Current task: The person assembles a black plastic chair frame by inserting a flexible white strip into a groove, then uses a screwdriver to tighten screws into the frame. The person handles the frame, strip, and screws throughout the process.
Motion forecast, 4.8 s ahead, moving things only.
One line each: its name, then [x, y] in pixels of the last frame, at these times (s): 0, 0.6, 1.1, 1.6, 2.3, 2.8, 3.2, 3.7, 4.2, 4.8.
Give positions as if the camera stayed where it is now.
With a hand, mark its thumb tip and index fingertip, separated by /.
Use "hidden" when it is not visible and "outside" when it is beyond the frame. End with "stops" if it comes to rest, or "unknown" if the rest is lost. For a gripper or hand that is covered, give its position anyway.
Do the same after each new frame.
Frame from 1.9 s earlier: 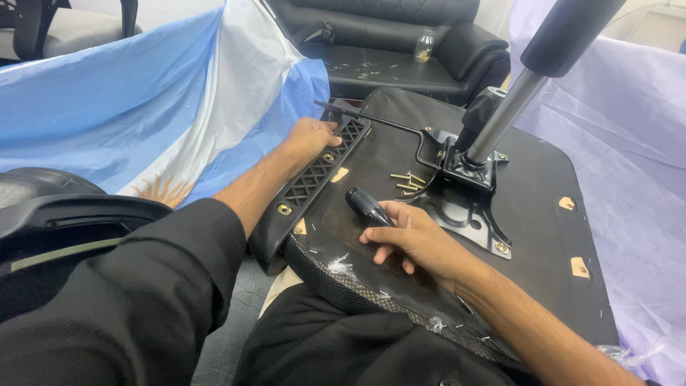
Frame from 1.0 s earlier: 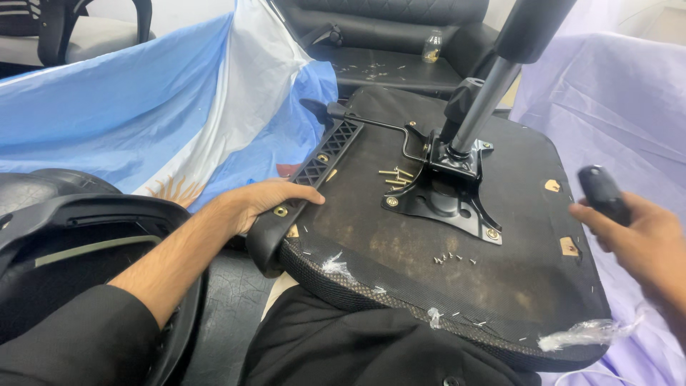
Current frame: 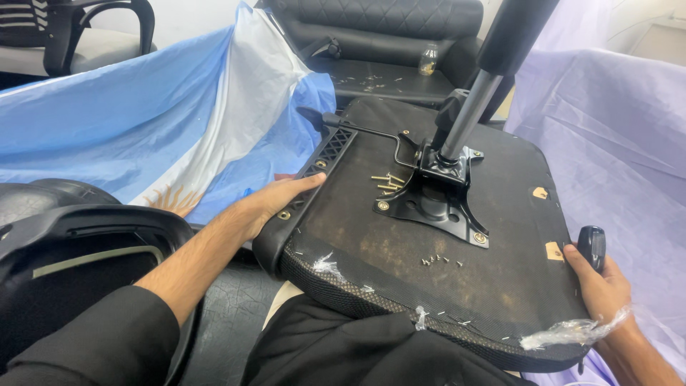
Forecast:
black-handled screwdriver: [592, 252] [590, 251] [599, 252] [594, 257] [589, 254] [598, 232] [564, 224] [546, 222] [541, 221] [519, 199]
flexible white strip: [129, 250] [129, 250] [129, 250] [129, 250] [129, 250] [129, 250] [129, 250] [129, 250] [123, 250] [194, 217]
left hand: [322, 177]/[323, 193] [307, 171]/[306, 192] [304, 175]/[307, 191] [315, 183]/[309, 191] [318, 195]/[309, 191] [305, 191]/[287, 184] [202, 212]/[206, 216] [178, 298]/[150, 282] [141, 244]/[146, 260] [205, 209]/[198, 215]
right hand: [569, 250]/[568, 250] [569, 249]/[566, 252] [582, 248]/[573, 260] [580, 255]/[563, 267] [576, 251]/[571, 271] [577, 237]/[591, 240] [554, 235]/[552, 244] [542, 231]/[530, 229] [537, 233]/[527, 229] [481, 217]/[489, 218]

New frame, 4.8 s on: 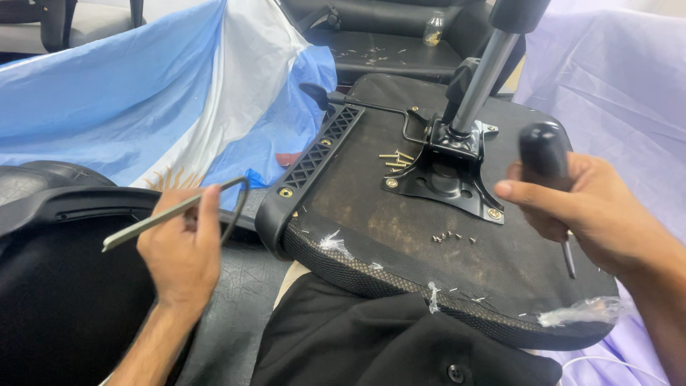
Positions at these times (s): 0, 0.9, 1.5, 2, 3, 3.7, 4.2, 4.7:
black-handled screwdriver: [548, 172] [522, 116] [521, 128] [597, 136] [677, 295] [681, 202] [676, 295] [665, 296]
flexible white strip: [204, 197] [404, 162] [404, 160] [457, 167] [605, 135] [493, 168] [520, 165] [515, 180]
black plastic armrest frame with holes: [96, 255] [96, 255] [94, 256] [125, 221] [338, 142] [422, 174] [476, 193] [470, 195]
left hand: [213, 189]/[206, 195] [203, 150]/[194, 141] [98, 174]/[97, 193] [100, 106]/[112, 129] [516, 45]/[514, 83] [594, 78]/[588, 115] [649, 95]/[636, 136] [612, 164]/[579, 179]
right hand: [505, 192]/[513, 192] [485, 119]/[480, 122] [482, 127]/[482, 136] [558, 134]/[560, 142] outside/[681, 210] [661, 175]/[643, 184] [674, 215]/[664, 187] outside/[682, 196]

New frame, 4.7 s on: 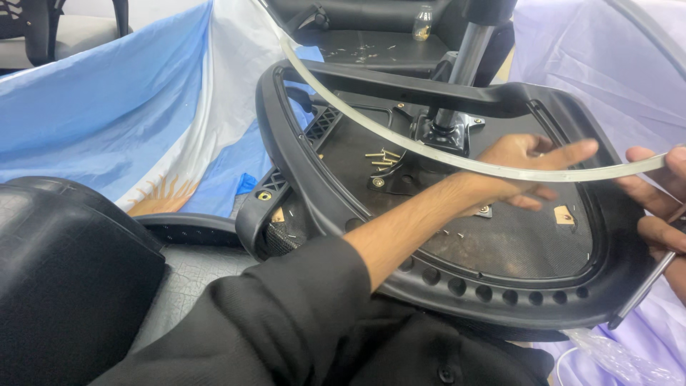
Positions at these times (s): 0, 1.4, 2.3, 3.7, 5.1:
black-handled screwdriver: [650, 281] [635, 163] [609, 179] [609, 167] [611, 112]
flexible white strip: [498, 172] [461, 247] [456, 268] [456, 272] [465, 276]
left hand: [589, 151]/[560, 167] [429, 242]/[438, 232] [440, 279]/[448, 263] [446, 283]/[456, 264] [447, 276]/[465, 273]
right hand: outside/[662, 180] [595, 197]/[603, 184] [587, 209]/[605, 193] [579, 192]/[595, 183] [566, 147]/[575, 136]

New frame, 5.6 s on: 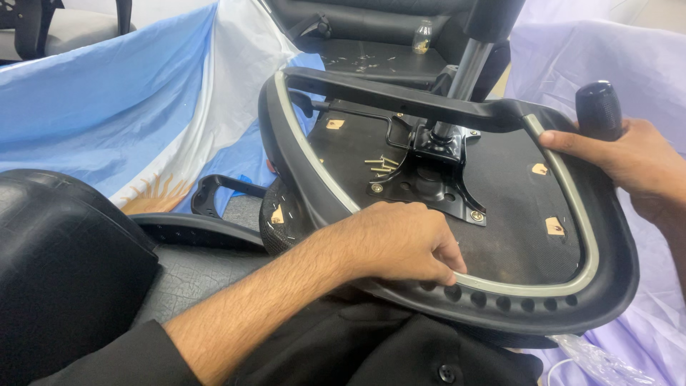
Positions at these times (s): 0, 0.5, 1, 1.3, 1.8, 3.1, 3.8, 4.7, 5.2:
black-handled screwdriver: [599, 114] [594, 97] [584, 91] [572, 102] [562, 124] [564, 124] [564, 126] [562, 135] [562, 137]
flexible white strip: [459, 279] [458, 279] [457, 279] [454, 283] [447, 287] [448, 285] [447, 287] [448, 295] [452, 299]
black plastic armrest frame with holes: [444, 198] [445, 198] [444, 199] [440, 207] [440, 220] [441, 221] [442, 222] [440, 225] [441, 227]
left hand: [450, 282]/[456, 276] [460, 292]/[439, 276] [461, 292]/[440, 278] [456, 295]/[438, 281] [406, 263]/[403, 247] [291, 110]/[280, 114] [292, 91]/[290, 109] [436, 301]/[426, 291] [447, 305]/[426, 296]
right hand: [551, 145]/[561, 152] [540, 124]/[545, 142] [537, 119]/[544, 138] [523, 130]/[538, 147] [517, 150]/[538, 170] [517, 150]/[534, 170] [518, 152]/[539, 172] [519, 160]/[532, 177] [523, 166]/[530, 181]

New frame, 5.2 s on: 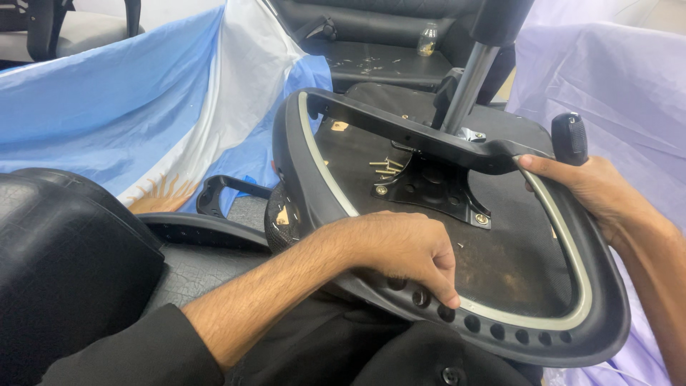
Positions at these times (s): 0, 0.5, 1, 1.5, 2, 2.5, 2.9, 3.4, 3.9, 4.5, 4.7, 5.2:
black-handled screwdriver: [569, 139] [577, 157] [576, 158] [577, 157] [577, 158] [575, 159] [604, 120] [636, 55] [602, 58] [587, 67] stops
flexible white strip: [457, 301] [461, 309] [466, 315] [461, 312] [456, 302] [452, 298] [441, 290] [426, 241] [411, 234] [412, 240] stops
black plastic armrest frame with holes: [446, 229] [447, 235] [445, 237] [444, 236] [446, 234] [448, 233] [450, 215] [443, 157] [419, 151] [408, 155] stops
left hand: [452, 307]/[431, 298] [469, 326]/[418, 293] [492, 339]/[443, 311] [526, 340]/[485, 319] [573, 339]/[530, 334] [572, 345]/[549, 332] [583, 323]/[555, 315] [560, 270]/[536, 258] [536, 254]/[525, 245] [535, 249]/[522, 238] [520, 256]/[515, 247] [521, 252]/[516, 246]
right hand: [529, 169]/[536, 184] [536, 187]/[532, 186] [539, 186]/[533, 186] [538, 186]/[533, 187] [538, 187]/[533, 188] [539, 187]/[534, 186] [555, 158]/[554, 155] [560, 96]/[553, 96] [530, 94]/[532, 91] [520, 97]/[543, 93] stops

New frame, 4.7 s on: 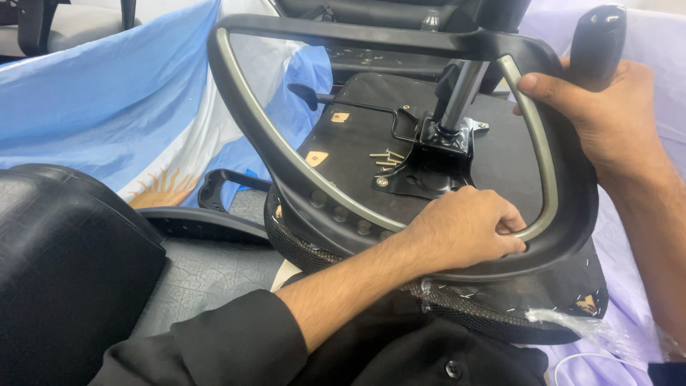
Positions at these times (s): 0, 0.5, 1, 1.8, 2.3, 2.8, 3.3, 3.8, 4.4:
black-handled screwdriver: [596, 50] [593, 51] [591, 51] hidden hidden hidden [565, 333] [541, 352] hidden
flexible white strip: [407, 229] [408, 231] [415, 234] [470, 207] [474, 190] hidden hidden hidden hidden
black plastic armrest frame with holes: [407, 145] [406, 145] [407, 147] [481, 118] [480, 109] [467, 97] [407, 180] [401, 218] [419, 220]
left hand: [523, 248]/[518, 239] [524, 244]/[519, 238] [544, 236]/[526, 226] [341, 64]/[353, 82] [339, 111]/[333, 118] [325, 95]/[323, 94] [309, 129]/[307, 121] [306, 151]/[307, 143] [320, 142]/[317, 134]
right hand: [527, 85]/[547, 82] [523, 84]/[544, 81] [523, 83]/[544, 81] [593, 101]/[586, 93] [590, 154]/[589, 135] [582, 180]/[583, 153] [540, 325]/[520, 264] [526, 347]/[469, 303] [521, 172]/[507, 171]

